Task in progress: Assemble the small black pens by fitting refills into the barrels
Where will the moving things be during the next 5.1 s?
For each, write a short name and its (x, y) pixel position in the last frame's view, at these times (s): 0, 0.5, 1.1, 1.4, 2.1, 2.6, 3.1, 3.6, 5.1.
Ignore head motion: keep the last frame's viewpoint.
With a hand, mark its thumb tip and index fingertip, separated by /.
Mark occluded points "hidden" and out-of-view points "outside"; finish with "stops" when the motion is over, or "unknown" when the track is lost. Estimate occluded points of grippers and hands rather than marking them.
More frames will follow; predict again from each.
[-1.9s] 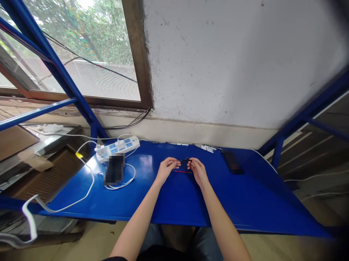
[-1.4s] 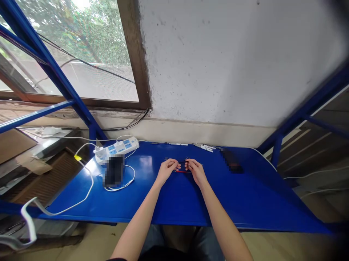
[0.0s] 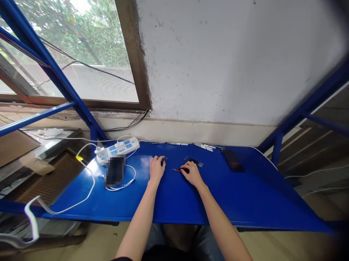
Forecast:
black pen refill: hidden hidden hidden hidden (190, 159) (184, 159) (183, 160) (182, 163) (180, 168)
left hand: (163, 161)/(165, 157) (163, 160)/(165, 161) (171, 159)/(173, 161) (174, 159)/(173, 161) (171, 156)/(171, 162) (174, 158)/(173, 158) (177, 160)/(175, 160) (178, 161)/(177, 162) (166, 160)/(170, 159)
right hand: (181, 169)/(179, 168) (180, 172)/(177, 171) (194, 162)/(192, 162) (193, 163)/(192, 163) (190, 160)/(190, 163) (192, 159)/(190, 160) (191, 160)/(188, 159) (186, 163)/(184, 163) (180, 172)/(179, 169)

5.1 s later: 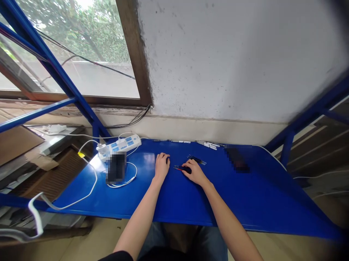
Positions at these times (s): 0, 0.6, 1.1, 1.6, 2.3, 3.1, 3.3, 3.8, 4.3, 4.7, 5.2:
black pen refill: hidden hidden hidden hidden hidden hidden hidden (197, 158) (197, 157) (195, 152) (190, 154)
left hand: (168, 158)/(172, 156) (169, 158)/(171, 159) (167, 158)/(171, 159) (168, 160)/(171, 159) (170, 161)/(173, 159) (171, 160)/(174, 159) (172, 159)/(175, 159) (173, 159)/(176, 159) (172, 158)/(176, 158) (174, 157)/(174, 157) (175, 154)/(174, 156)
right hand: (183, 170)/(181, 167) (182, 169)/(179, 168) (183, 169)/(180, 168) (183, 171)/(180, 168) (183, 170)/(180, 169) (198, 156)/(195, 154) (199, 159)/(197, 158) (201, 158)/(201, 159) (202, 159)/(202, 160) (200, 155)/(200, 157) (198, 155)/(196, 154)

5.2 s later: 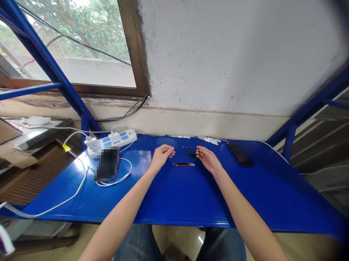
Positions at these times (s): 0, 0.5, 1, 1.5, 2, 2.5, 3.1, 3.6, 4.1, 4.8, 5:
black pen refill: (190, 148) (187, 149) (187, 149) (185, 151) (182, 158) (182, 161) stops
black pen refill: hidden hidden hidden hidden hidden hidden hidden (196, 155) (196, 153) (196, 147) (192, 147)
left hand: (174, 147)/(173, 150) (178, 150)/(176, 149) (178, 151)/(177, 150) (179, 151)/(177, 150) (177, 158)/(177, 160) (170, 154)/(172, 155) (166, 153)/(169, 153) (167, 152)/(169, 153) (166, 147)/(166, 146) (168, 147)/(167, 145) (174, 150)/(173, 148)
right hand: (199, 148)/(197, 148) (197, 148)/(194, 147) (198, 148)/(194, 147) (195, 151)/(191, 149) (189, 159)/(184, 159) (184, 164)/(182, 161) (196, 155)/(194, 154) (199, 157)/(198, 156) (200, 155)/(199, 156) (201, 148)/(199, 147) (199, 149)/(197, 148)

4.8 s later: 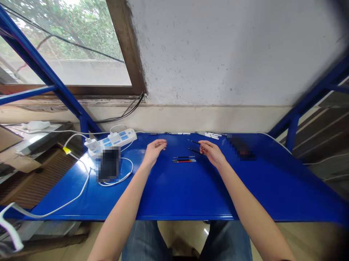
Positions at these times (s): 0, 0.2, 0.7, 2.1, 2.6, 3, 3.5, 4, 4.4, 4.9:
black pen refill: (196, 143) (192, 143) (186, 147) (185, 150) (186, 150) (186, 149) (185, 150) (183, 153) (183, 156) hidden
left hand: (168, 144)/(167, 142) (174, 146)/(173, 145) (179, 148)/(177, 147) (180, 149)/(178, 149) (180, 150)/(179, 150) (179, 149)/(178, 150) (180, 150)/(178, 150) (179, 152)/(178, 154) (177, 155)/(178, 157) (175, 151)/(177, 154)
right hand: (201, 144)/(199, 143) (199, 144)/(197, 143) (194, 147)/(191, 147) (193, 148)/(190, 149) (192, 149)/(190, 150) (193, 148)/(191, 149) (193, 149)/(190, 149) (190, 154)/(187, 152) (190, 155)/(185, 156) (185, 162)/(185, 163)

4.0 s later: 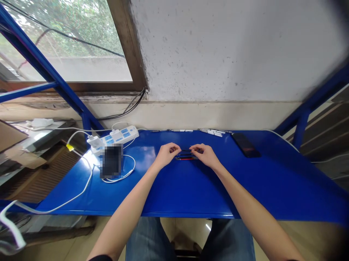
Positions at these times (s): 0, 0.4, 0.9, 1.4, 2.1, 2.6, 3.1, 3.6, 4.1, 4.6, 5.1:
red pen refill: (186, 159) (186, 159) (185, 160) (186, 154) (228, 142) stops
black pen refill: (199, 149) (199, 149) (199, 149) (199, 149) (199, 149) (200, 149) (198, 145) (191, 144) (188, 143) (186, 145) (186, 150)
left hand: (181, 150)/(180, 151) (179, 152)/(180, 154) (177, 149)/(179, 151) (182, 152)/(182, 155) (178, 151)/(179, 154) (177, 149)/(178, 151) (176, 148)/(177, 148) (178, 143)/(176, 150) (180, 144)/(178, 144) (180, 145)/(179, 146) (180, 151)/(181, 153)
right hand: (192, 151)/(189, 149) (192, 153)/(187, 153) (187, 160)/(187, 160) (191, 154)/(190, 156) (231, 145)/(231, 145) (207, 145)/(207, 144) (203, 148)/(203, 150) (200, 143)/(198, 143) (200, 141)/(196, 140) (196, 145)/(192, 144) (194, 150)/(190, 149)

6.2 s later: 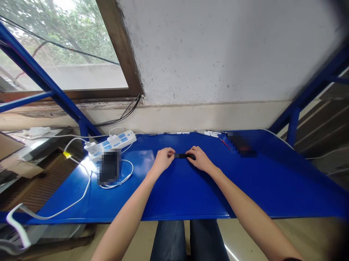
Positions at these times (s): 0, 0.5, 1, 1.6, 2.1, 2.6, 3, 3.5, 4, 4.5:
bunch of black pen refills: (183, 156) (184, 154) (181, 156) (191, 149) stops
left hand: (174, 156)/(177, 154) (178, 157)/(179, 148) (180, 161)/(180, 149) (172, 155)/(170, 146) (172, 155)/(171, 145) (168, 152)/(170, 151) (167, 153)/(171, 152) (168, 153)/(171, 154) (171, 152)/(174, 153) (175, 148)/(174, 151)
right hand: (188, 157)/(185, 155) (188, 156)/(185, 151) (181, 161)/(179, 151) (188, 155)/(191, 145) (190, 153)/(192, 145) (196, 150)/(195, 149) (197, 152)/(195, 152) (197, 153)/(195, 153) (196, 153)/(196, 153) (193, 147)/(194, 149)

